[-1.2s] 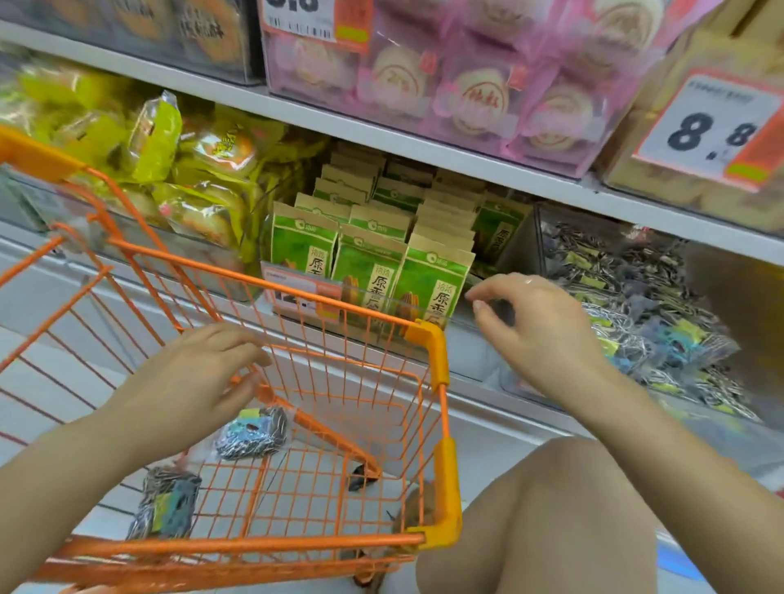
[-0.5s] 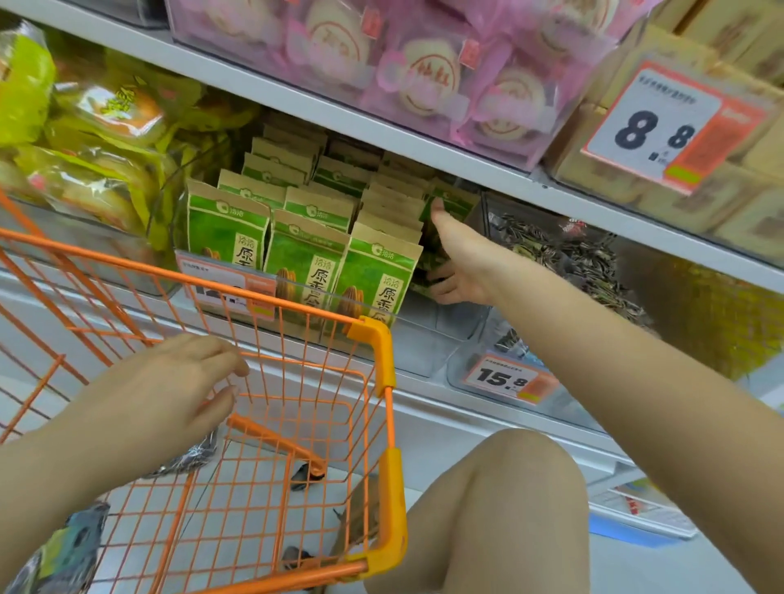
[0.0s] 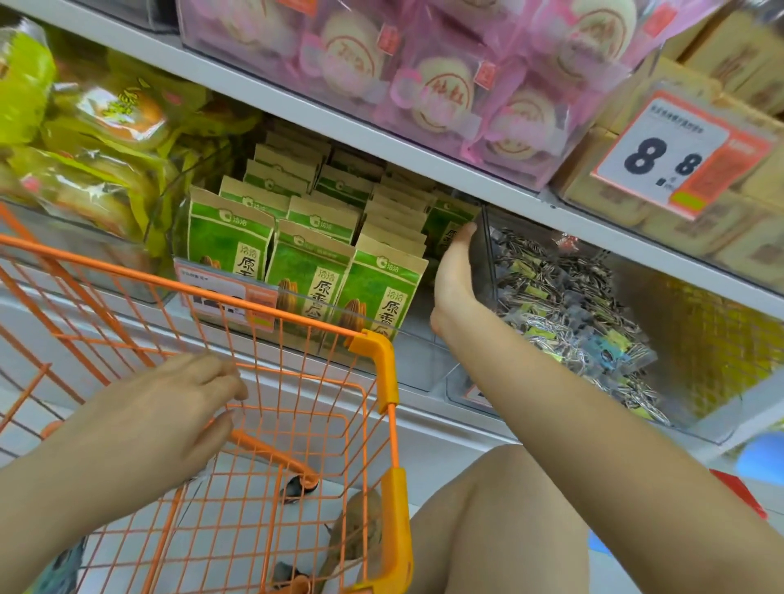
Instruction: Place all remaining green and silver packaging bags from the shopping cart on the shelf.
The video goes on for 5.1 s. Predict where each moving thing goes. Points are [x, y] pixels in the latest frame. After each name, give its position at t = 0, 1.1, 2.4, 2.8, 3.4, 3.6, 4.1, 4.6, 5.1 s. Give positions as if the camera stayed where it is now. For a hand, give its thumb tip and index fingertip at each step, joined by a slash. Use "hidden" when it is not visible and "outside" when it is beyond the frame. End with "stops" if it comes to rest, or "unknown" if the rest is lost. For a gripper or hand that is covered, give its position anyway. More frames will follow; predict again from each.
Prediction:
silver sunflower seed bag with blue label: hidden hidden [141, 460] [178, 429] [212, 398] [194, 375] [244, 271] [263, 236] [439, 269]
silver sunflower seed bag with blue label: [59, 572] [59, 572] [59, 572] [59, 572] [83, 578] [102, 469] [169, 272] [183, 231] [414, 261]
green sunflower seed bag: [446, 228] [456, 225] [450, 244] stops
left hand: [228, 419]/[232, 416] [229, 420]/[228, 420] [22, 511]/outside [79, 516]/[46, 507] [91, 576]/[98, 517] [106, 465]/[126, 422] [178, 321]/[168, 256] [189, 260]/[196, 225] [439, 300]/[427, 262]
right hand: [464, 226]/[447, 256] [439, 219]/[456, 208] [155, 483]/[166, 411] [206, 441]/[221, 423] [195, 405]/[227, 391] [185, 378]/[226, 379] [233, 273]/[241, 258] [267, 238]/[248, 226] [410, 297]/[411, 272]

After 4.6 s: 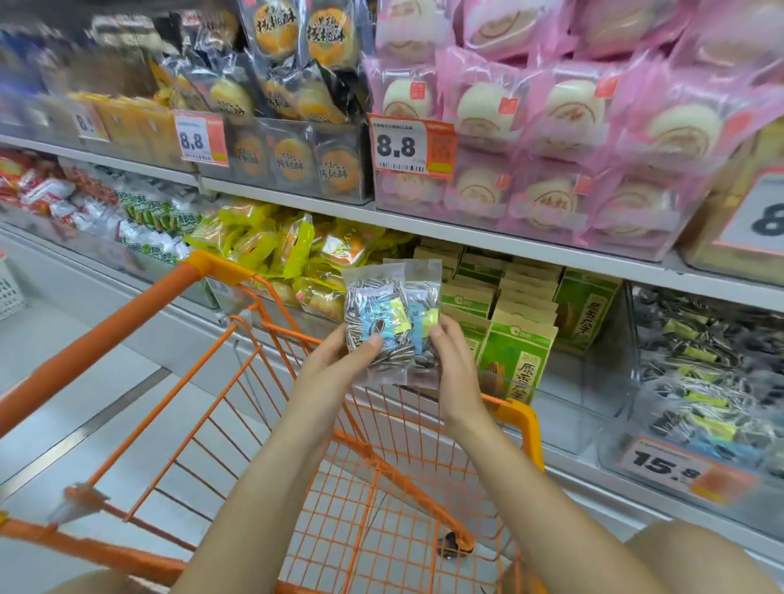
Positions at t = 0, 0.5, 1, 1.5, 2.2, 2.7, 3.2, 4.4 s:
silver sunflower seed bag with blue label: [423, 318] [554, 337] outside outside outside stops
silver sunflower seed bag with blue label: [379, 321] [532, 331] outside outside outside outside stops
left hand: [384, 339]/[387, 318] [552, 363]/[546, 333] [664, 411]/[594, 367] [640, 425]/[588, 404] [636, 423]/[590, 417] [637, 423]/[589, 420] [640, 431]/[586, 426] [578, 451]/[576, 418]
right hand: [426, 321]/[413, 312] [531, 361]/[534, 340] outside outside outside outside outside outside

